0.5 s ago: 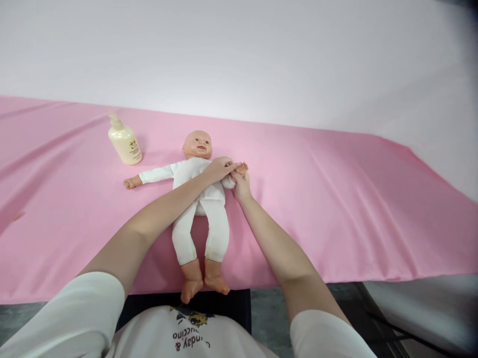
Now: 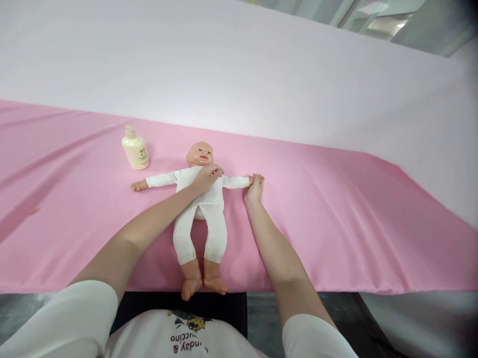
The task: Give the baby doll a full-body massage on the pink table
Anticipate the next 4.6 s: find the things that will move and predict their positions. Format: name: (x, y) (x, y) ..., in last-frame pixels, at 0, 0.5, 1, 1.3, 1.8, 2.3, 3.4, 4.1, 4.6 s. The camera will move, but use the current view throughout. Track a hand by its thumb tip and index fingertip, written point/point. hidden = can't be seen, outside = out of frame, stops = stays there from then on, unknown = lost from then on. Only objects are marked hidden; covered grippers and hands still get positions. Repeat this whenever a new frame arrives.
left hand: (222, 170)/(220, 177) (167, 184)/(173, 185) (157, 177)/(154, 179) (164, 176)/(156, 169) (175, 190)/(176, 184) (182, 197)/(180, 194) (178, 193)/(179, 192) (177, 198)/(179, 189) (174, 196)/(179, 187)

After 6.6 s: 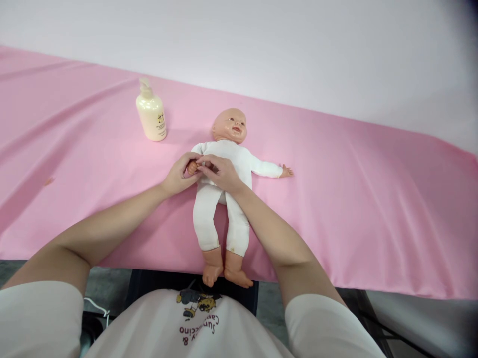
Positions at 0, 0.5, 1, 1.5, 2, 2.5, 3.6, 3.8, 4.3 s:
left hand: (204, 172)/(201, 160) (197, 163)/(197, 156) (198, 164)/(197, 161) stops

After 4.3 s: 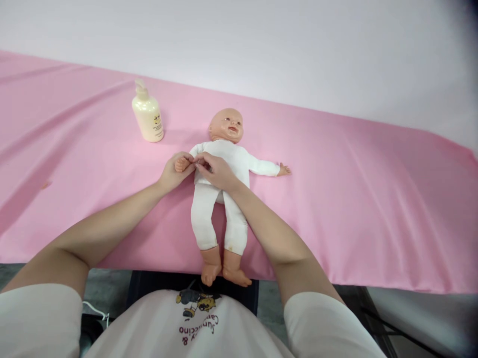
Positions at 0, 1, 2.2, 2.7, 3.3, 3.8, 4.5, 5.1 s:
left hand: (197, 166)/(192, 162) (192, 161)/(187, 158) (165, 145)/(162, 144) (158, 145)/(160, 146) (219, 279)/(215, 258) (221, 277)/(220, 270) (214, 292)/(232, 251) (217, 280)/(226, 245)
right hand: (197, 166)/(193, 164) (196, 167)/(192, 165) (200, 168)/(196, 171) (215, 194)/(207, 183) (223, 187)/(215, 180) (221, 190)/(213, 181) (204, 224)/(197, 204) (197, 224)/(193, 209)

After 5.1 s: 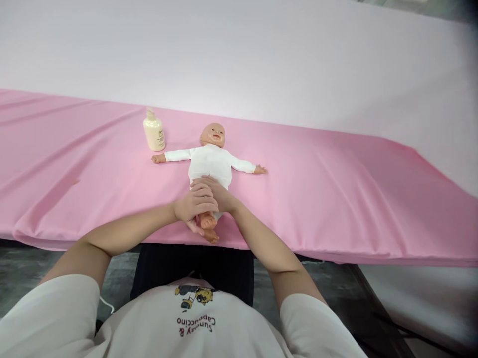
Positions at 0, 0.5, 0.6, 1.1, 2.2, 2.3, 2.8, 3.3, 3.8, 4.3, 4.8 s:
left hand: (208, 237)/(214, 213) (213, 224)/(214, 211) (212, 222)/(212, 210) (211, 211)/(215, 208) (194, 190)/(209, 201) (201, 199)/(210, 202) (210, 216)/(211, 194) (207, 216)/(212, 196) (207, 216)/(212, 195) (214, 217)/(211, 192) (216, 208)/(213, 189)
right hand: (193, 204)/(190, 194) (193, 210)/(188, 191) (192, 215)/(187, 193) (193, 217)/(190, 197) (194, 218)/(191, 196) (194, 217)/(192, 197) (202, 213)/(194, 191) (205, 213)/(194, 192) (207, 211)/(194, 192) (211, 208)/(193, 185) (210, 184)/(196, 189)

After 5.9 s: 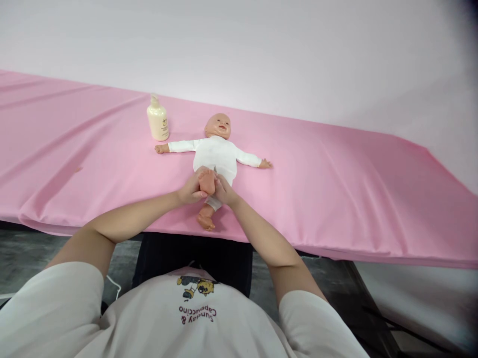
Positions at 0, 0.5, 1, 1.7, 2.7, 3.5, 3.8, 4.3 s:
left hand: (207, 198)/(214, 180) (207, 199)/(213, 185) (203, 193)/(213, 190) (203, 185)/(212, 192) (212, 204)/(212, 185) (198, 179)/(213, 191) (201, 182)/(213, 191) (215, 206)/(215, 189)
right hand: (214, 179)/(200, 182) (195, 202)/(197, 179) (201, 205)/(196, 182) unknown

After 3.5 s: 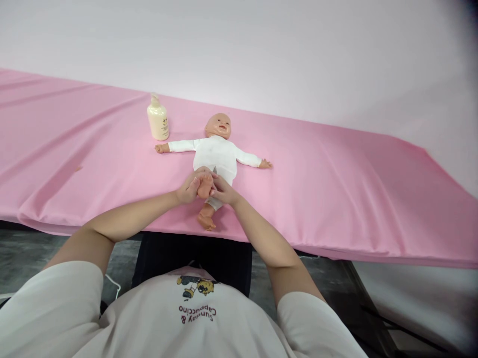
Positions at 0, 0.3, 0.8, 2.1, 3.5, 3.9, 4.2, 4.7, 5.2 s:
left hand: (198, 179)/(213, 190) (202, 182)/(213, 191) (216, 205)/(215, 189) (205, 209)/(203, 210) (221, 216)/(226, 215) (221, 208)/(232, 201) (212, 184)/(224, 170) (214, 193)/(216, 172) (213, 199)/(219, 173)
right hand: (209, 193)/(211, 190) (209, 194)/(203, 190) (207, 186)/(202, 185) (213, 175)/(218, 180) (217, 166)/(216, 173) (241, 156)/(227, 167) (235, 182)/(226, 163) (206, 188)/(211, 170) (200, 196)/(206, 180)

